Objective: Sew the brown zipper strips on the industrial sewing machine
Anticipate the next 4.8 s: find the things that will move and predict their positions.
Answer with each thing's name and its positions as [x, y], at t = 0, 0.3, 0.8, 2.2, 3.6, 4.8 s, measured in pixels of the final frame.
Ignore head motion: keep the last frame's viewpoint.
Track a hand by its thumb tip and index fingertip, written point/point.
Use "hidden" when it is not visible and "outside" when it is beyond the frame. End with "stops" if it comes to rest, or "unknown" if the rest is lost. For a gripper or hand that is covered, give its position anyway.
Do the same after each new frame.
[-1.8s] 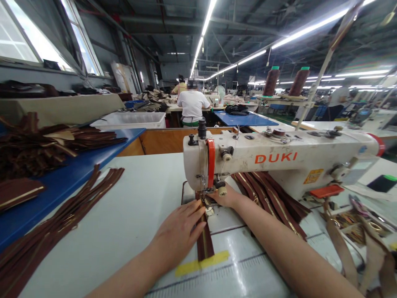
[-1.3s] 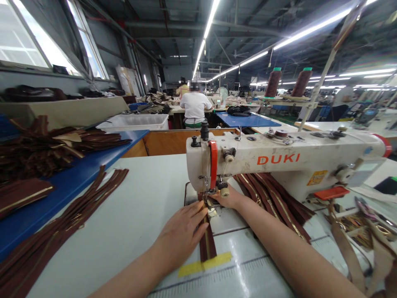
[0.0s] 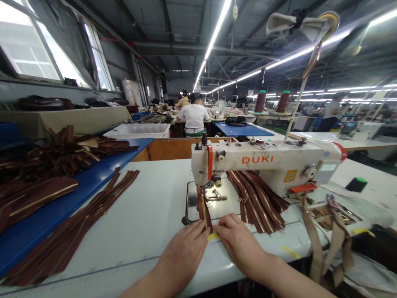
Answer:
brown zipper strip with gold teeth: [204, 211] [204, 212] [205, 212] [204, 208] [203, 197] [202, 192]
left hand: [204, 241]/[212, 231] [206, 242]/[213, 234] [204, 245]/[214, 235] [206, 246]/[215, 233] [206, 227]/[210, 217] [202, 212]/[204, 204]
right hand: [219, 235]/[213, 237] [217, 234]/[210, 236] [216, 237]/[211, 240] [209, 213]/[208, 217] [209, 212]/[209, 214] [209, 207]/[208, 208]

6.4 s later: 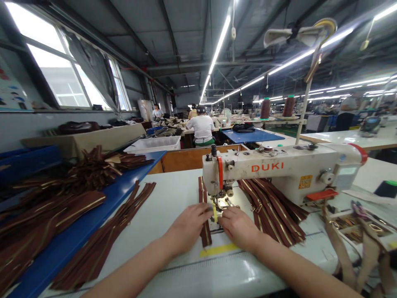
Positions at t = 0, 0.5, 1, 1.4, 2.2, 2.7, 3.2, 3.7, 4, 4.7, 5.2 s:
brown zipper strip with gold teeth: [204, 211] [189, 231] [174, 243] [146, 252] [153, 249] [154, 249] [155, 250] [192, 273] [218, 276] [212, 268] [218, 267]
left hand: [199, 227]/[213, 219] [208, 248]/[210, 248] unknown
right hand: [222, 225]/[221, 229] [220, 243]/[222, 246] [201, 224]/[208, 228] [210, 219]/[213, 223] [220, 221]/[219, 225] [222, 221]/[220, 225] [222, 220]/[220, 224] [220, 219]/[221, 223] [219, 219]/[220, 222] [220, 216]/[220, 220] [225, 224]/[222, 227]

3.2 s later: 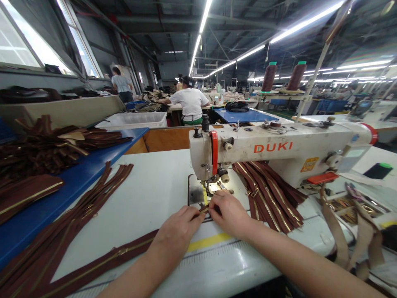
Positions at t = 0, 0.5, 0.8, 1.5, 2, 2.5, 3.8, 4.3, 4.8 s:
brown zipper strip with gold teeth: [124, 252] [175, 271] [208, 269] [200, 262] [207, 261] [214, 258] [216, 257] [216, 259] [222, 262]
left hand: [194, 221]/[207, 216] [202, 220]/[209, 225] [204, 222]/[212, 224] [194, 229]/[209, 219] [200, 218]/[212, 209] [204, 208]/[213, 202] [206, 206]/[214, 206] [206, 212]/[214, 207] [223, 271]/[231, 253]
right hand: [212, 207]/[211, 212] [210, 206]/[211, 210] [209, 206]/[211, 209] [210, 202]/[210, 207] [216, 213]/[212, 216] [214, 212]/[214, 216] [215, 209]/[214, 212] [219, 211]/[215, 213] [227, 235]/[222, 244]

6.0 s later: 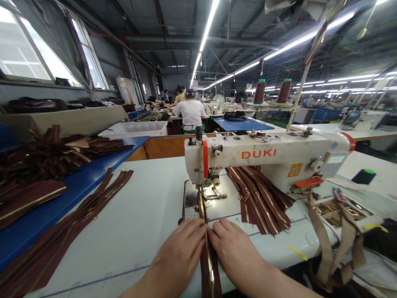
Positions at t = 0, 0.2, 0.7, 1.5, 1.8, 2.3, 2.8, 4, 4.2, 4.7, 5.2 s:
brown zipper strip with gold teeth: [208, 252] [208, 254] [210, 258] [211, 260] [211, 261] [209, 254] [206, 238] [191, 245] [180, 254] [19, 186] hidden
left hand: [202, 242]/[213, 234] [202, 236]/[214, 232] [203, 236]/[215, 232] [203, 238]/[213, 231] [204, 239]/[213, 232] [204, 230]/[212, 224] [202, 214]/[207, 208] [196, 246]/[197, 223] [177, 292]/[187, 252] [78, 200]/[75, 191] [99, 215]/[105, 206]
right hand: [212, 246]/[208, 241] [215, 243]/[211, 240] [215, 244]/[214, 245] [216, 244]/[214, 243] [216, 243]/[214, 242] [214, 235]/[213, 236] [210, 215]/[209, 216] [215, 208]/[208, 209] [215, 210]/[206, 211] [216, 211]/[206, 214] [215, 209]/[209, 215]

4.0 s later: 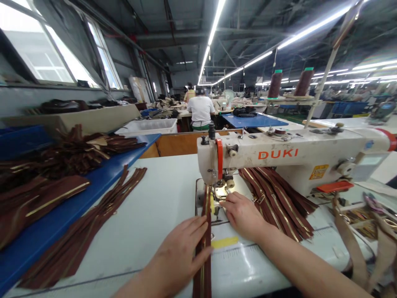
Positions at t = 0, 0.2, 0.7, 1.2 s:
brown zipper strip with gold teeth: [204, 244] [193, 253] [43, 182] hidden
left hand: [209, 246]/[209, 222] [191, 291]/[200, 252] [96, 196]/[93, 187] [116, 210]/[121, 200]

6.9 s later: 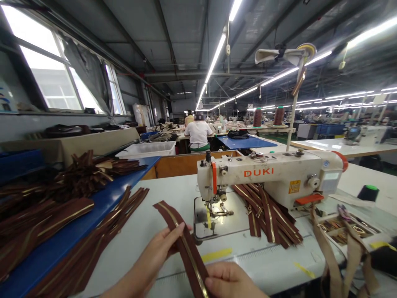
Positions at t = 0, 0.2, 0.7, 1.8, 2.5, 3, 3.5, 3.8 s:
brown zipper strip with gold teeth: [188, 250] [193, 240] [206, 228] [207, 229] stops
left hand: [189, 225]/[192, 233] [195, 211]/[194, 218] [201, 221]/[205, 213] [207, 226]/[213, 223] [207, 226]/[212, 224] [209, 226]/[213, 224] [209, 224]/[213, 220] [210, 226]/[213, 221]
right hand: [204, 281]/[195, 295] [201, 265]/[205, 275] [212, 241]/[215, 243] [214, 227]/[210, 231] [213, 230]/[211, 234] [220, 205]/[219, 206] unknown

